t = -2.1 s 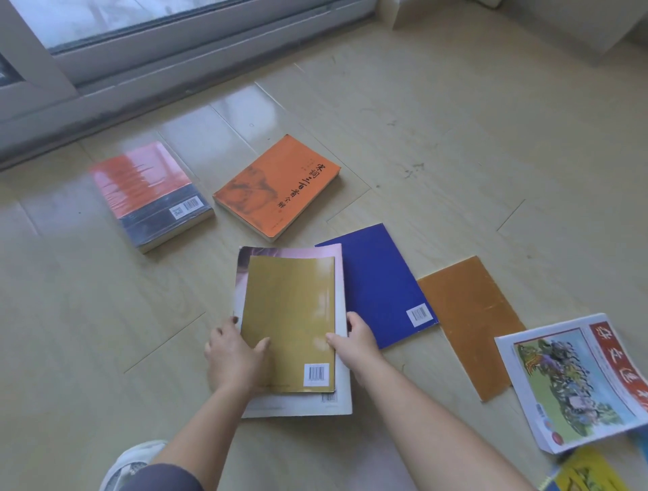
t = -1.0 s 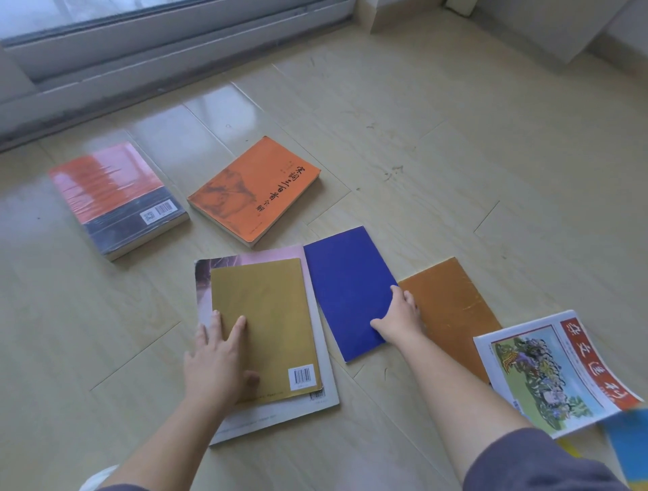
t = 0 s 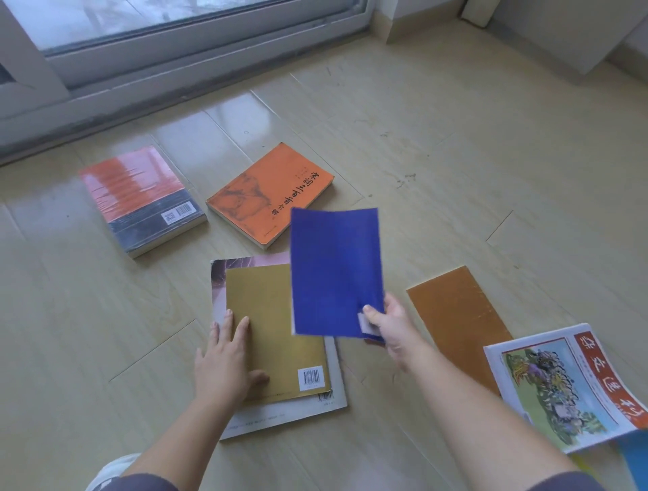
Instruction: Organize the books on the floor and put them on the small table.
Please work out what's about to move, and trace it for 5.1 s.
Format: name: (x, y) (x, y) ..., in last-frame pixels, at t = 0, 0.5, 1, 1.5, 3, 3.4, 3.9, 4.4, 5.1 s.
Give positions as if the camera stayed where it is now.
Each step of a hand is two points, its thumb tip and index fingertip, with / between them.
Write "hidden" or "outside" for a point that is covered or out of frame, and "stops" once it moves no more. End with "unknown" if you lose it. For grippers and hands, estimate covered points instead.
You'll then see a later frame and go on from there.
large white and pink magazine: (277, 349) (277, 349) (277, 349) (277, 349) (277, 349) (272, 440) hidden hidden hidden
mustard yellow booklet: (275, 334) (275, 334) (275, 334) (275, 334) hidden (259, 428) hidden hidden hidden
dark blue booklet: (336, 273) (277, 314) (277, 316) (277, 316) (277, 316) (314, 319) (172, 63) hidden hidden
orange book with black calligraphy: (270, 193) (270, 193) (270, 188) (277, 190) (266, 329) (252, 339) hidden hidden hidden
left hand: (270, 366)/(244, 310) (227, 296)/(227, 276) (254, 230)/(224, 192) (253, 213)/(221, 196) (242, 335)/(210, 336) (234, 333)/(212, 349) unknown
right hand: (363, 308)/(361, 292) (309, 304)/(327, 286) (278, 326)/(290, 255) (278, 326)/(289, 253) (298, 319)/(315, 315) (286, 334)/(294, 313) (29, 129)/(137, 132) unknown

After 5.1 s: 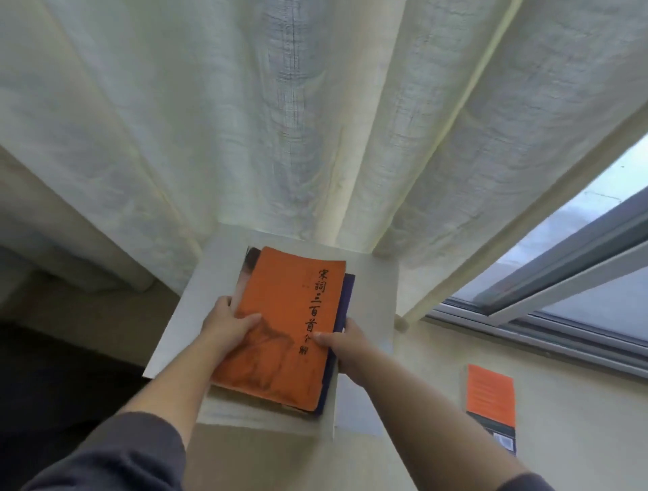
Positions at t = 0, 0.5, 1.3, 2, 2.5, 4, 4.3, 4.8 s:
large white and pink magazine: (268, 417) (251, 367) (243, 332) (243, 332) (243, 332) (243, 332) (243, 332) hidden
dark blue booklet: (342, 319) (294, 293) (321, 306) (321, 306) (321, 306) (321, 306) hidden hidden
orange book with black calligraphy: (283, 326) (251, 288) (201, 225) (201, 225) (201, 225) (201, 225) (201, 225) hidden
thick orange and dark gray book: (492, 407) (492, 407) (492, 407) (489, 406) (497, 414) (268, 302) (264, 317) hidden
left hand: (262, 312)/(240, 304) (242, 303)/(214, 274) (510, 450)/(502, 426) (472, 426)/(459, 413) (488, 411)/(476, 411) (245, 304)/(223, 304) (338, 313)/(327, 296) (528, 448)/(529, 432)
right hand: (309, 332)/(321, 321) (291, 317)/(290, 301) outside/(559, 479) (503, 442)/(511, 435) (512, 431)/(506, 435) (359, 352)/(360, 326) (365, 355)/(365, 332) outside/(564, 489)

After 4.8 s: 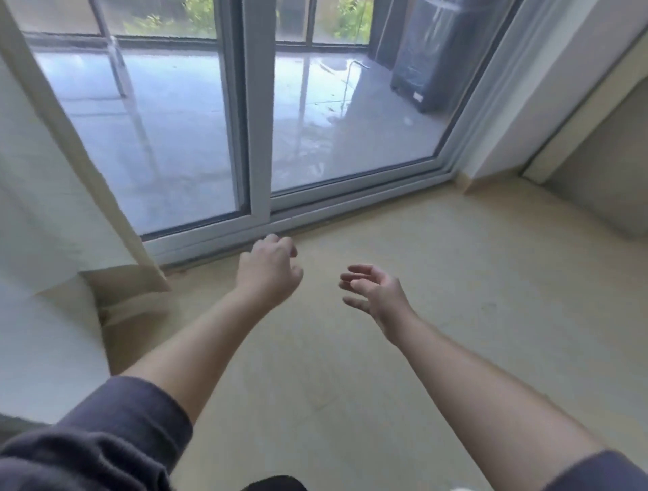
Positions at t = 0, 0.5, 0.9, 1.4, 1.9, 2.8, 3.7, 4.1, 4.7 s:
illustrated magazine with red title band: hidden outside outside outside outside (516, 395) (448, 392) (470, 353) (513, 378)
brown-orange booklet: hidden (567, 432) (567, 432) (567, 432) (567, 432) hidden (508, 364) (449, 400) (486, 423)
left hand: (297, 262)/(292, 249) (423, 375)/(417, 368) (471, 429)/(464, 425) (504, 444)/(501, 443) (523, 446)/(518, 448) (487, 388)/(488, 376) (409, 386)/(405, 376) (430, 392)/(424, 390) (462, 411)/(454, 401)
right hand: (355, 286)/(348, 274) (494, 387)/(494, 379) (553, 459)/(585, 456) (581, 479)/outside outside/(629, 488) (531, 426)/(530, 419) (522, 402)/(524, 391) (468, 428)/(466, 428) outside

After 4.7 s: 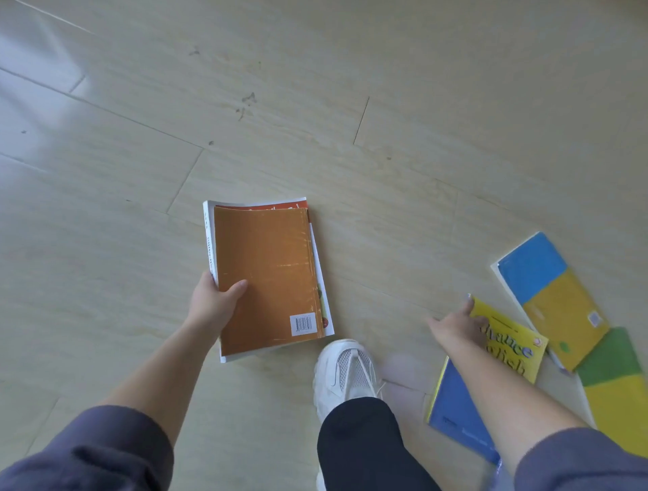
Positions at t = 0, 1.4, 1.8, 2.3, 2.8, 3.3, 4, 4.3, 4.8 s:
illustrated magazine with red title band: (263, 206) (211, 253) (221, 230) hidden hidden hidden hidden hidden hidden
brown-orange booklet: (268, 278) (232, 291) (239, 269) hidden hidden hidden hidden hidden hidden
yellow and blue Advance English textbook: (486, 380) (291, 274) (287, 263) hidden hidden hidden hidden hidden hidden
left hand: (244, 279)/(234, 272) (245, 267)/(245, 276) (256, 271)/(246, 258) unknown
right hand: (430, 318)/(471, 303) (259, 258)/(254, 251) (302, 244)/(328, 232) unknown

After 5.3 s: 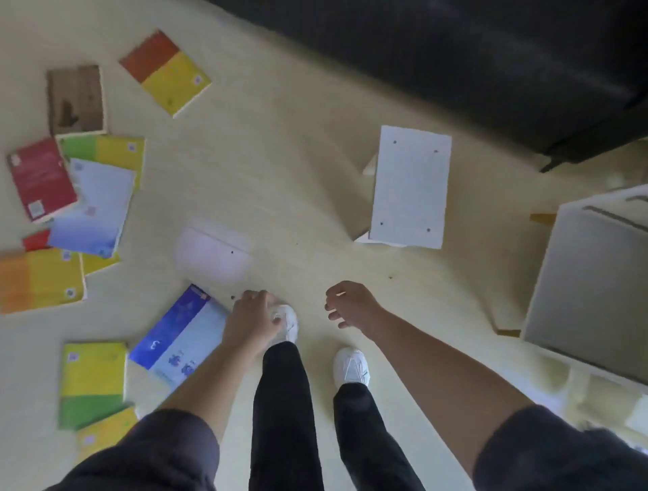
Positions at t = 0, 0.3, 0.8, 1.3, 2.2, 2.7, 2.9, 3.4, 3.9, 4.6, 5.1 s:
yellow and sky-blue book: (106, 433) (106, 433) (106, 433) (106, 433) (134, 426) (155, 348) (188, 339) stops
blue and purple math textbook: (184, 337) (184, 337) (184, 337) (184, 337) (186, 338) (201, 374) stops
yellow and green book: (93, 383) (93, 383) (93, 383) (93, 383) (93, 383) (93, 383) (93, 383) (93, 383) (87, 388) (165, 348) (191, 344)
left hand: (279, 313)/(270, 299) (230, 408)/(222, 394) (163, 476)/(153, 468) (127, 467)/(106, 465) (111, 445)/(99, 441) (137, 379)/(130, 374) (184, 373)/(180, 377) (135, 398)/(110, 403) (115, 396)/(96, 391) (160, 379)/(167, 370) (172, 379)/(161, 364)
right hand: (333, 302)/(327, 298) (280, 361)/(275, 358) (214, 411)/(204, 394) (213, 371)/(181, 370) (166, 373)/(166, 359) (149, 342)/(154, 340) (186, 328)/(197, 320) (193, 324)/(195, 306) (195, 323)/(200, 304) (198, 314)/(203, 309) (195, 335)/(190, 302)

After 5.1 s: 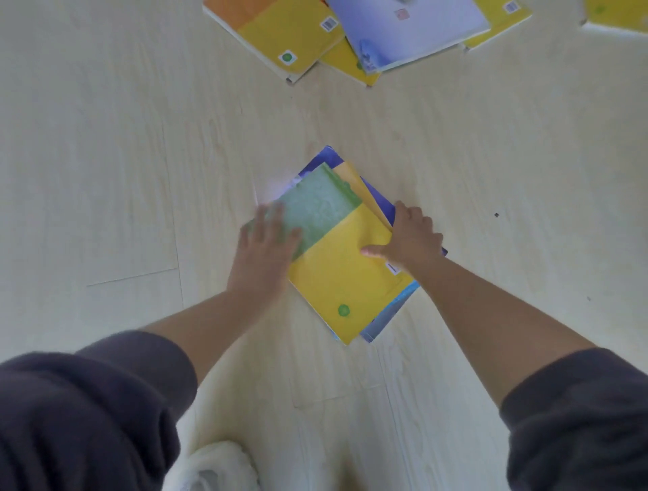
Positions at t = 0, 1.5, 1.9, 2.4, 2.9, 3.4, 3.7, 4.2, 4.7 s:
yellow and sky-blue book: (359, 192) (322, 196) (323, 194) (323, 194) (323, 194) (323, 194) (323, 194) hidden hidden
blue and purple math textbook: (382, 323) (320, 198) (312, 203) stops
yellow and green book: (336, 251) (349, 140) stops
yellow and orange book: (277, 28) (277, 28) (277, 28) (277, 28) (269, 9) (351, 83) (347, 132) (346, 144) (346, 144)
left hand: (278, 263)/(292, 231) (302, 104)/(294, 115) (277, 56)/(278, 64) (318, 72)/(300, 22) (289, 37)/(293, 43) (316, 110)/(330, 108) (323, 97)/(330, 106) (362, 66)/(374, 55) (359, 58)/(374, 51)
right hand: (359, 248)/(398, 207) (369, 161)/(401, 174) (371, 160)/(403, 175) (364, 155)/(379, 112) (364, 141)/(377, 118) (385, 68)/(373, 87) (377, 144)/(375, 147) (415, 78)/(429, 68) (393, 58)/(412, 59)

